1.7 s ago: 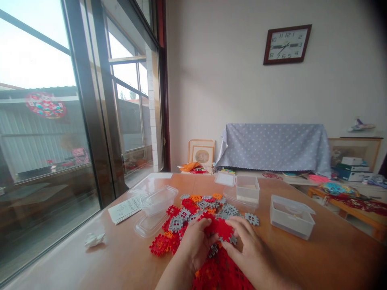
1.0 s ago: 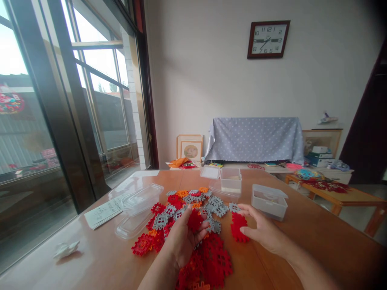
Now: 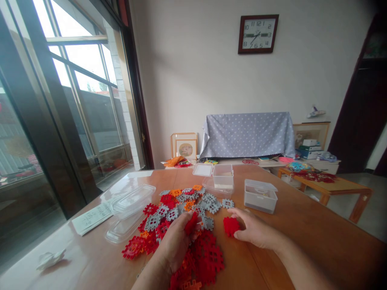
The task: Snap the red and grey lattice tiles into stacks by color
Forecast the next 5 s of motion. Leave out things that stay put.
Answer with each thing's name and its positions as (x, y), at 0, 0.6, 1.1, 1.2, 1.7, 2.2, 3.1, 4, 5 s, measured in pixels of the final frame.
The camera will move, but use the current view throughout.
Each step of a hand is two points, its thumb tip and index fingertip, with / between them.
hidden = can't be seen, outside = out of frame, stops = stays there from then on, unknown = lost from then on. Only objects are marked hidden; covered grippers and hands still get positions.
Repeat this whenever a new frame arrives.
red lattice tile: (192, 224) (195, 225) (200, 227) (200, 227) (200, 227) (200, 227) (201, 227) (201, 228) (206, 229)
left hand: (193, 212)/(196, 215) (199, 216)/(199, 217) (211, 231)/(205, 217) (210, 230)/(205, 217) (211, 228)/(206, 218) (210, 229)/(206, 220) (210, 229)/(206, 220) (210, 229)/(206, 219) (213, 238)/(205, 210)
right hand: (238, 234)/(228, 212) (240, 235)/(228, 212) (242, 223)/(232, 208) (244, 223)/(234, 208) (244, 226)/(234, 211) (241, 225)/(233, 211) (236, 231)/(227, 214) (241, 237)/(232, 219) (231, 222)/(227, 214)

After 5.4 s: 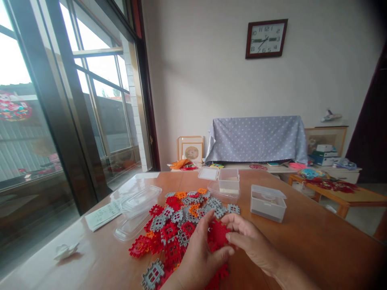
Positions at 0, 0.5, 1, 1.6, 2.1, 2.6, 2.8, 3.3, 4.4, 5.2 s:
red lattice tile: (220, 234) (227, 233) (237, 228) (237, 232) (237, 232) (237, 232) (237, 232) (237, 232) (237, 232) hidden
left hand: (228, 247)/(214, 215) (220, 230)/(216, 230) (213, 223)/(216, 222) (208, 213)/(218, 222) (217, 208)/(225, 220) (219, 209)/(227, 219) (225, 216)/(229, 220) unknown
right hand: (227, 237)/(222, 228) (228, 243)/(218, 218) (244, 235)/(233, 213) (246, 208)/(239, 208) (242, 218)/(238, 222) (243, 219)/(241, 224) (245, 213)/(244, 217) (238, 223)/(238, 228) (234, 221)/(233, 227) (236, 239)/(227, 219)

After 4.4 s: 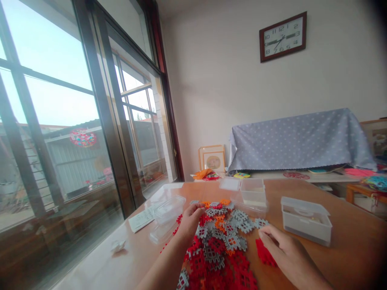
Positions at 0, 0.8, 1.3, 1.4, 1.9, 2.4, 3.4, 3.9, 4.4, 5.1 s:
red lattice tile: hidden (258, 244) (266, 245) (265, 245) (268, 249) stops
left hand: (204, 209)/(206, 208) (237, 225)/(251, 227) (234, 227)/(247, 233) (235, 226)/(250, 235) (237, 227)/(252, 238) (239, 228)/(253, 238) (232, 226)/(235, 225) (192, 212)/(192, 210) (188, 224)/(191, 217) (215, 216)/(218, 215)
right hand: (260, 235)/(260, 242) (263, 254)/(251, 231) (278, 256)/(263, 230) (278, 256)/(263, 229) (279, 247)/(275, 237) (282, 250)/(279, 241) (278, 238)/(273, 230) unknown

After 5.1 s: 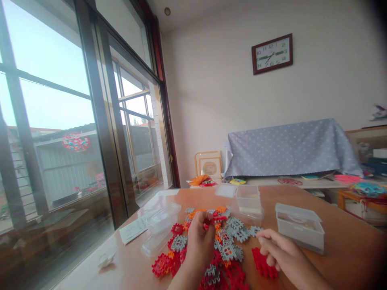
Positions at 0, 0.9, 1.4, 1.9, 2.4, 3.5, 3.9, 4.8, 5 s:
red lattice tile: (218, 217) (250, 241) (263, 248) (264, 255) stops
left hand: (210, 225)/(213, 224) (244, 250)/(249, 249) (239, 239)/(243, 238) (237, 236)/(253, 242) unknown
right hand: (259, 237)/(254, 241) (256, 251)/(250, 237) (269, 256)/(263, 240) (271, 252)/(268, 242) (269, 254)/(267, 254) (272, 233)/(272, 239) (274, 229)/(272, 236) (272, 232)/(268, 236) (272, 232)/(268, 236)

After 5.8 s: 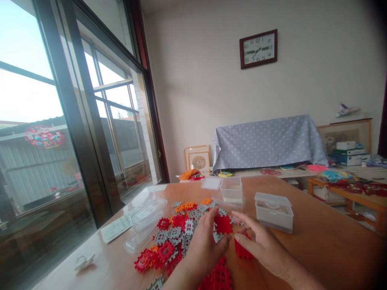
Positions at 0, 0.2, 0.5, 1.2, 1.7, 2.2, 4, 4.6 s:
red lattice tile: (223, 224) (228, 228) (234, 232) (242, 238) stops
left hand: (225, 237)/(218, 209) (231, 243)/(221, 212) (234, 242)/(221, 213) (222, 229)/(236, 231) (226, 231)/(244, 231) (225, 228)/(244, 230) unknown
right hand: (238, 234)/(232, 215) (238, 240)/(231, 218) (242, 240)/(234, 224) (250, 246)/(244, 227) (249, 255)/(239, 236) (249, 258)/(239, 236) (245, 223)/(243, 223) (246, 220)/(243, 220)

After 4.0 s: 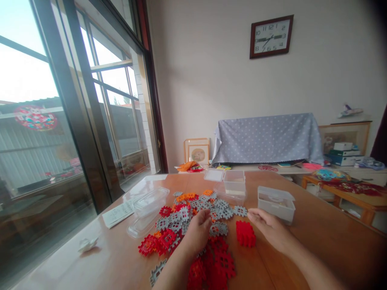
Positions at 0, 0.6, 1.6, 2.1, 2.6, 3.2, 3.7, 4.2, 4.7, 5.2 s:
clear lidded plastic box: (276, 205) (276, 205) (276, 202) (269, 193) stops
right hand: (250, 214)/(246, 213) (251, 211)/(246, 211) (269, 214)/(270, 219) (265, 209)/(266, 203) (253, 211)/(249, 206) (249, 224)/(243, 208) (251, 247)/(243, 208) (251, 247)/(242, 210) (228, 283)/(216, 259) (214, 262)/(214, 270)

